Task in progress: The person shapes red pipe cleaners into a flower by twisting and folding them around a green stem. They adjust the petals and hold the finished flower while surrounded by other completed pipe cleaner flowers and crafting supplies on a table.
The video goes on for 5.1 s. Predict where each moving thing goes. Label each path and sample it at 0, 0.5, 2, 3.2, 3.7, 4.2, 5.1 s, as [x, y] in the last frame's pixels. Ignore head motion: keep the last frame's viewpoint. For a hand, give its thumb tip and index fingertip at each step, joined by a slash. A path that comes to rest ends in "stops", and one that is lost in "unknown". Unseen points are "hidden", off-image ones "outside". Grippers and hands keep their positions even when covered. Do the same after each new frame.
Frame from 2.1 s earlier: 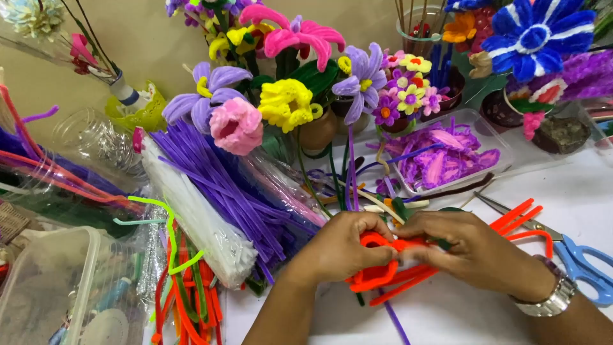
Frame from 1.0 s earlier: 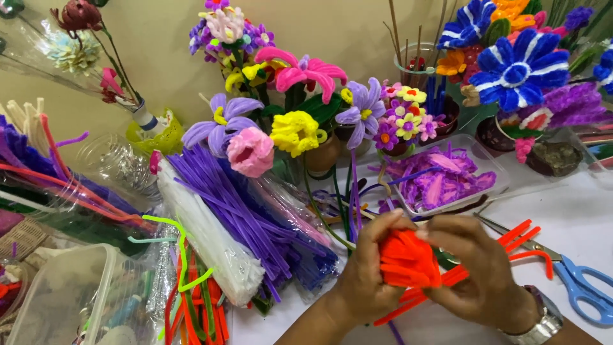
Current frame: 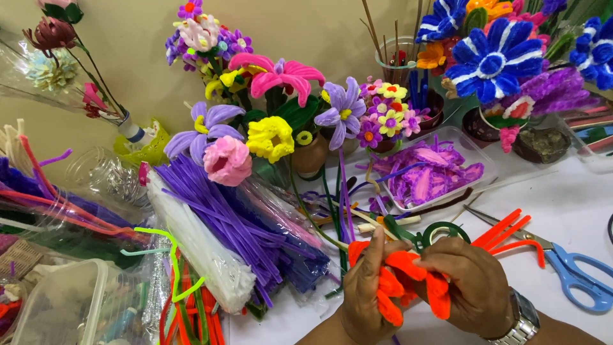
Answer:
red pipe cleaner flower: [408, 282] [412, 276] [325, 214] [322, 211] [373, 232] [378, 245] [398, 274]
single red pipe cleaner petal: [356, 252] [356, 252] [360, 255] [391, 216] [383, 259] [395, 261] hidden
left hand: [425, 288]/[376, 232] [426, 306]/[421, 221] [358, 225]/[327, 195] [326, 216]/[334, 202] [347, 272]/[384, 215] [404, 292]/[374, 217] [408, 313]/[406, 254]
right hand: [412, 284]/[425, 262] [423, 274]/[418, 250] [367, 265]/[378, 251] [400, 250]/[398, 251] [398, 277]/[401, 269] [407, 274]/[392, 259] [418, 305]/[443, 253]

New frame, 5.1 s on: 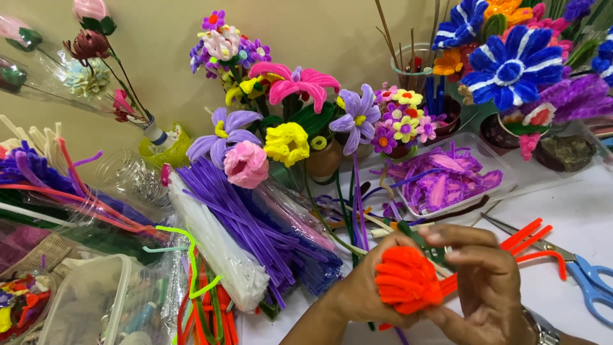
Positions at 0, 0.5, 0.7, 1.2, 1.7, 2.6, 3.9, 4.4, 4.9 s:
red pipe cleaner flower: [408, 279] [426, 309] [426, 307] [402, 288] [395, 288] [412, 293] [440, 301] [433, 294] [367, 240]
left hand: [418, 318]/[417, 259] outside/[453, 320] outside/[445, 335] outside/[418, 301] [415, 326]/[416, 279] [427, 327]/[430, 281] [453, 338]/[459, 280] [444, 326]/[454, 267] [380, 262]/[387, 228]
right hand: [428, 309]/[454, 258] [404, 330]/[396, 297] [405, 326]/[395, 296] [409, 338]/[434, 236] [419, 308]/[426, 292] [449, 309]/[444, 267] [415, 323]/[412, 303] [447, 333]/[398, 279] [401, 270]/[401, 239]

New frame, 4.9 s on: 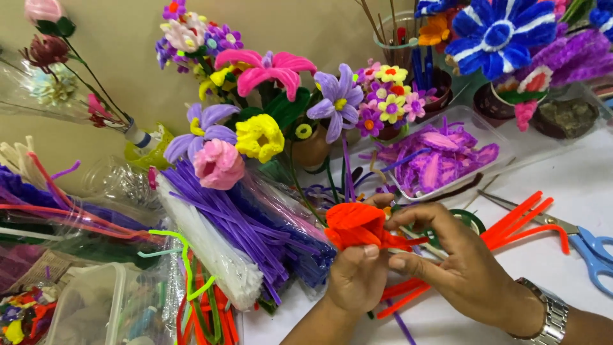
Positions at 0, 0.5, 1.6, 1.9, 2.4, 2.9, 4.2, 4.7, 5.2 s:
red pipe cleaner flower: [357, 227] [364, 229] [405, 239] [400, 238] [386, 238] [390, 241] [394, 262] [382, 241] [383, 240]
left hand: [372, 250]/[378, 213] [378, 255]/[389, 217] [410, 242]/[404, 224] [405, 245]/[395, 223] [403, 244]/[393, 225] [406, 248]/[397, 227] [394, 267]/[390, 261] [401, 247]/[394, 237] [406, 239]/[396, 228]
right hand: [394, 256]/[394, 223] [389, 250]/[377, 234] [416, 239]/[408, 224] [419, 251]/[401, 208] [413, 239]/[407, 221] [410, 234]/[420, 212] [404, 249]/[407, 246] [414, 246]/[404, 239] [412, 243]/[407, 234]

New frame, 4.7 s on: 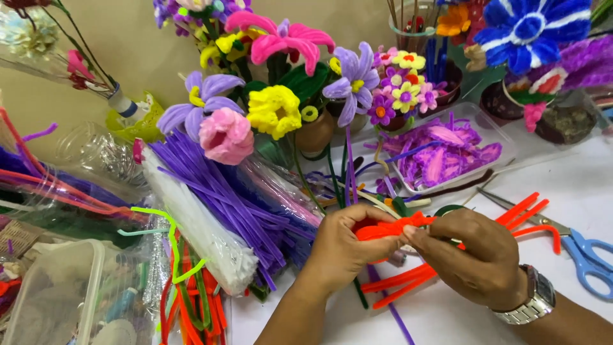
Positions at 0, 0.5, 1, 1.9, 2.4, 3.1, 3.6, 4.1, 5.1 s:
red pipe cleaner flower: [385, 231] [386, 230] [388, 232] [387, 237] [379, 255] [374, 222] [371, 204] [400, 230] [406, 238]
left hand: [403, 238]/[396, 228] [409, 231]/[397, 219] [405, 227]/[394, 214] [386, 243]/[383, 233] [401, 250]/[398, 236] [360, 201]/[371, 180] [405, 226]/[374, 188] [418, 271]/[410, 208] [420, 281]/[422, 220]
right hand: [418, 238]/[410, 230] [416, 235]/[415, 225] [416, 224]/[419, 215] [407, 239]/[400, 227] [421, 231]/[416, 228] [422, 225]/[419, 222] [395, 235]/[403, 241] [430, 234]/[428, 209] [422, 271]/[416, 215]

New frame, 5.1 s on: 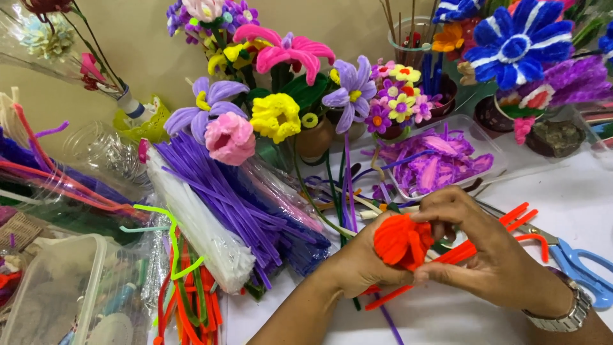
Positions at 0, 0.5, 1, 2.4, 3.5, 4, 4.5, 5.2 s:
red pipe cleaner flower: [402, 241] [391, 223] [388, 219] [403, 230] [410, 232] [388, 226] [389, 217] [412, 240]
left hand: [415, 284]/[418, 225] [411, 246]/[382, 209] [396, 243]/[368, 205] [385, 220]/[377, 214] [393, 217]/[391, 211] [408, 233]/[379, 206] [411, 249]/[393, 199] [424, 280]/[416, 224]
right hand: [417, 274]/[412, 219] [407, 254]/[416, 226] [395, 243]/[408, 212] [393, 245]/[386, 247] [396, 247]/[394, 250] [411, 257]/[413, 231] [431, 247]/[420, 216] [432, 241]/[438, 239]

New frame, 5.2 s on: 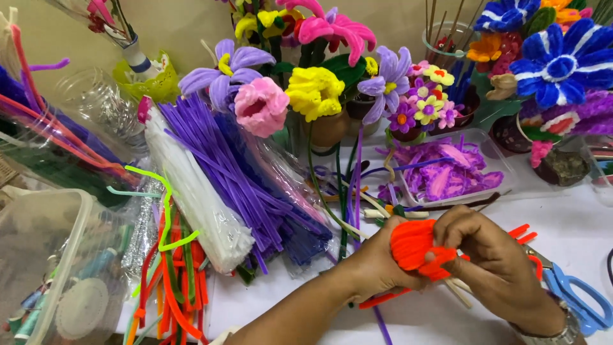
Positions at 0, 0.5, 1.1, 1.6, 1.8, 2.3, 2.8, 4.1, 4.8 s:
red pipe cleaner flower: [420, 247] [410, 233] [413, 237] [433, 267] [435, 272] [421, 271] [415, 265] [428, 289] [388, 219]
left hand: [427, 289]/[423, 232] [431, 269]/[411, 224] [424, 258]/[407, 233] [443, 316]/[447, 270] [429, 316]/[435, 283] [440, 309]/[445, 266] [421, 305]/[434, 229] [431, 311]/[442, 236] [402, 235]/[396, 197]
right hand: [441, 251]/[449, 251] [421, 274]/[417, 261] [411, 261]/[428, 234] [412, 263]/[405, 258] [411, 278]/[398, 277] [484, 287]/[403, 241] [438, 284]/[423, 243] [418, 297]/[396, 284] [409, 254]/[404, 196]

